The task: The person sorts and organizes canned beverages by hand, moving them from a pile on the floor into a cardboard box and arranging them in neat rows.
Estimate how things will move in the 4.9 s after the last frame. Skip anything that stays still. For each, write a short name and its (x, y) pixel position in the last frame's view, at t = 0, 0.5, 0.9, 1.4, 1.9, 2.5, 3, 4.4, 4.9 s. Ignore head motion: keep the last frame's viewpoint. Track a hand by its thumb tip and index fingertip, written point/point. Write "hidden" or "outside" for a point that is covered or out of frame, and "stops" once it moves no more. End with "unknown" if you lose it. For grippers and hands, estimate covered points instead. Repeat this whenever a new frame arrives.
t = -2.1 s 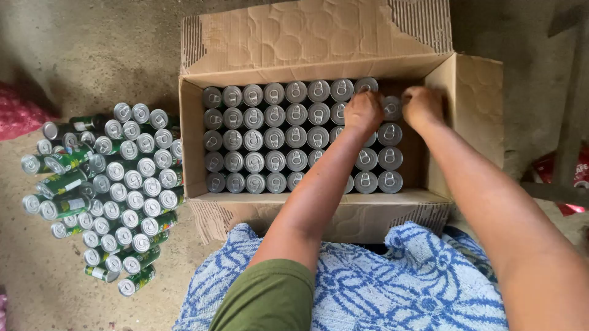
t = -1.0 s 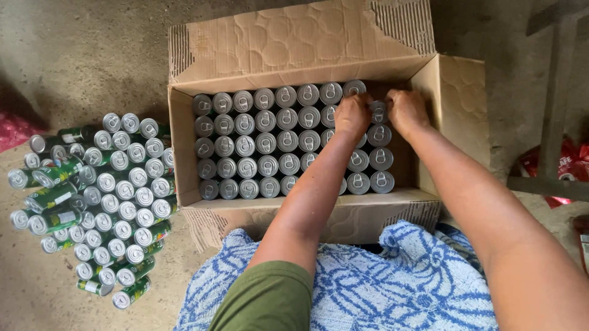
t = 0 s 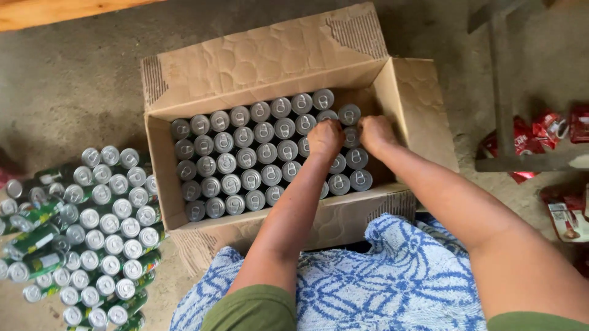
green pull-tab can: (151, 236) (151, 236) (151, 236) (151, 236) (151, 236) (151, 236) (142, 238) (271, 96) (306, 49)
left hand: (342, 131)/(340, 130) (343, 122)/(338, 121) (346, 142)/(341, 141) (345, 143)/(339, 141) (275, 106)/(284, 74) (152, 242)/(148, 241) (170, 222)/(143, 229) (250, 46)/(266, 73) (298, 55)/(308, 36)
right hand: (365, 130)/(359, 127) (372, 134)/(369, 134) (370, 142)/(370, 143) (369, 144)/(367, 143) (377, 114)/(361, 107) (222, 196)/(213, 184) (240, 211)/(236, 200) (289, 125)/(264, 65) (287, 87)/(321, 16)

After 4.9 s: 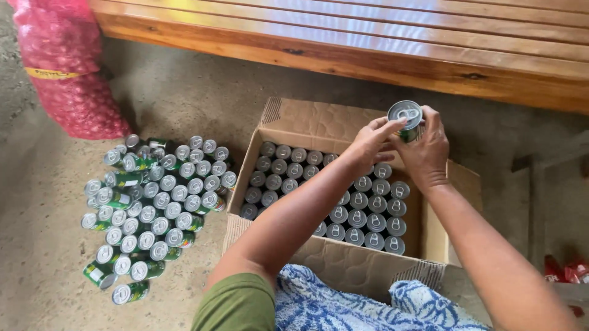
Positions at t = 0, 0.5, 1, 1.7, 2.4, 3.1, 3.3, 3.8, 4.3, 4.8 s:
green pull-tab can: (406, 120) (393, 137) (390, 155) (391, 162) (426, 174) (422, 170) (418, 164) (413, 164) (412, 169) (408, 174)
left hand: (402, 121)/(400, 122) (388, 133)/(389, 138) (384, 150)/(380, 156) (389, 156)/(382, 156) (385, 175)/(384, 173) (417, 173)/(400, 166) (411, 166)/(402, 162) (409, 165)/(400, 164) (410, 170)/(398, 171) (407, 172)/(399, 174)
right hand: (386, 135)/(421, 108) (431, 142)/(427, 145) (406, 144)/(403, 146) (404, 151)/(404, 152) (443, 164)/(446, 167) (440, 161)/(439, 161) (435, 153)/(434, 155) (428, 152)/(428, 155) (428, 161)/(427, 162) (425, 165)/(425, 168)

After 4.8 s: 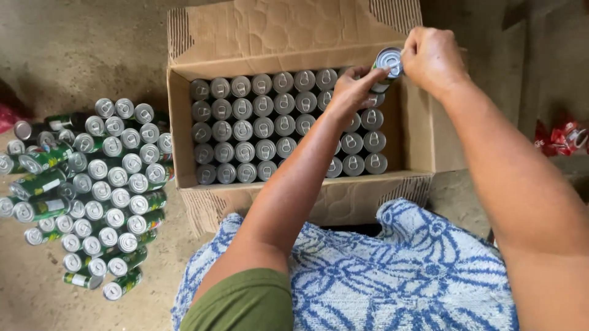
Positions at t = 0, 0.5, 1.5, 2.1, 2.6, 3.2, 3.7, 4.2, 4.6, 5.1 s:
green pull-tab can: (387, 68) (389, 79) (375, 89) (368, 90) (368, 90) (366, 89) (373, 82) (382, 81) (387, 81) (386, 84)
left hand: (386, 68)/(376, 67) (382, 71)/(374, 66) (377, 82)/(373, 83) (371, 80)/(365, 84) (371, 82)/(362, 80) (369, 81)/(365, 78) (373, 84)/(360, 72) (375, 80)/(365, 78) (380, 81)/(371, 77) (376, 79)/(372, 76)
right hand: (409, 46)/(411, 50) (403, 58)/(404, 63) (381, 64)/(385, 70) (374, 62)/(379, 65) (376, 63)/(379, 66) (372, 62)/(376, 65) (388, 70)/(388, 70) (397, 64)/(396, 62) (400, 63)/(398, 62) (401, 72)/(401, 71)

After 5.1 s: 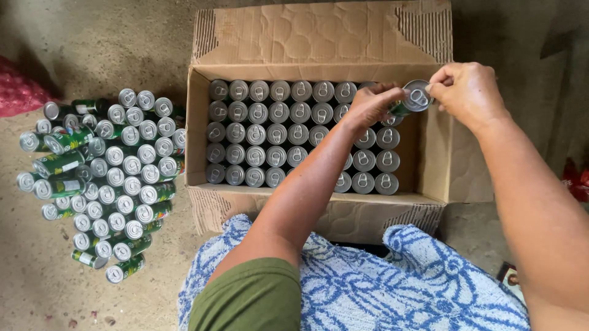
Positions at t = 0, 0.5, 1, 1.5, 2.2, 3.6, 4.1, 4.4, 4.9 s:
green pull-tab can: (413, 97) (419, 94) (414, 85) (406, 80) (407, 84) (416, 104) (432, 110) (428, 114) (406, 113)
left hand: (403, 92)/(400, 88) (407, 99)/(398, 91) (408, 96)/(389, 85) (405, 89)/(387, 83) (394, 83)/(392, 75) (398, 104)/(393, 100) (427, 109)/(420, 94) (420, 107)/(417, 99) (391, 114)/(390, 116)
right hand: (430, 88)/(431, 86) (436, 75)/(435, 73) (431, 83)/(432, 87) (428, 65)/(428, 66) (422, 72)/(426, 72) (432, 97)/(436, 97) (444, 97)/(445, 93) (445, 105)/(445, 104) (420, 107)/(423, 109)

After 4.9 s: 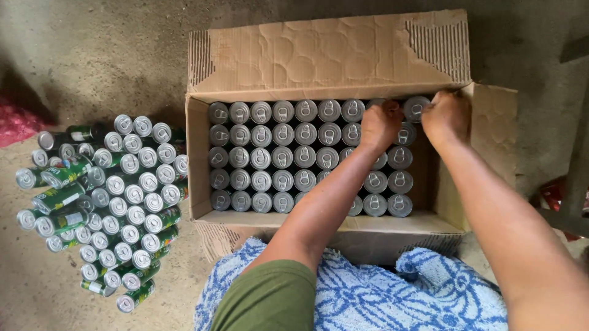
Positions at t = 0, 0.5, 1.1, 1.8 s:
green pull-tab can: (415, 109) (404, 111) stops
right hand: (431, 104)/(434, 105) (420, 113)/(420, 113) (419, 128)/(419, 128) (418, 133)/(417, 114)

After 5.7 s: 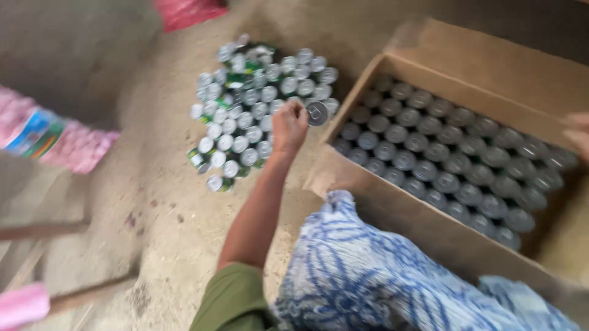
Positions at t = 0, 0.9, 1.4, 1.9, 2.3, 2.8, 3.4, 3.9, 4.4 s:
green pull-tab can: (316, 113) (555, 117) (562, 112) (576, 139) (556, 151) (558, 144) (567, 150) (560, 143) (555, 146)
left hand: (302, 108)/(301, 110) (569, 100)/(563, 97) (582, 104)/(566, 109) (588, 133)/(567, 132) (554, 128)/(549, 143) (567, 138)/(543, 130) (582, 135)/(580, 129) (573, 123)/(570, 121) (570, 127)/(564, 125)

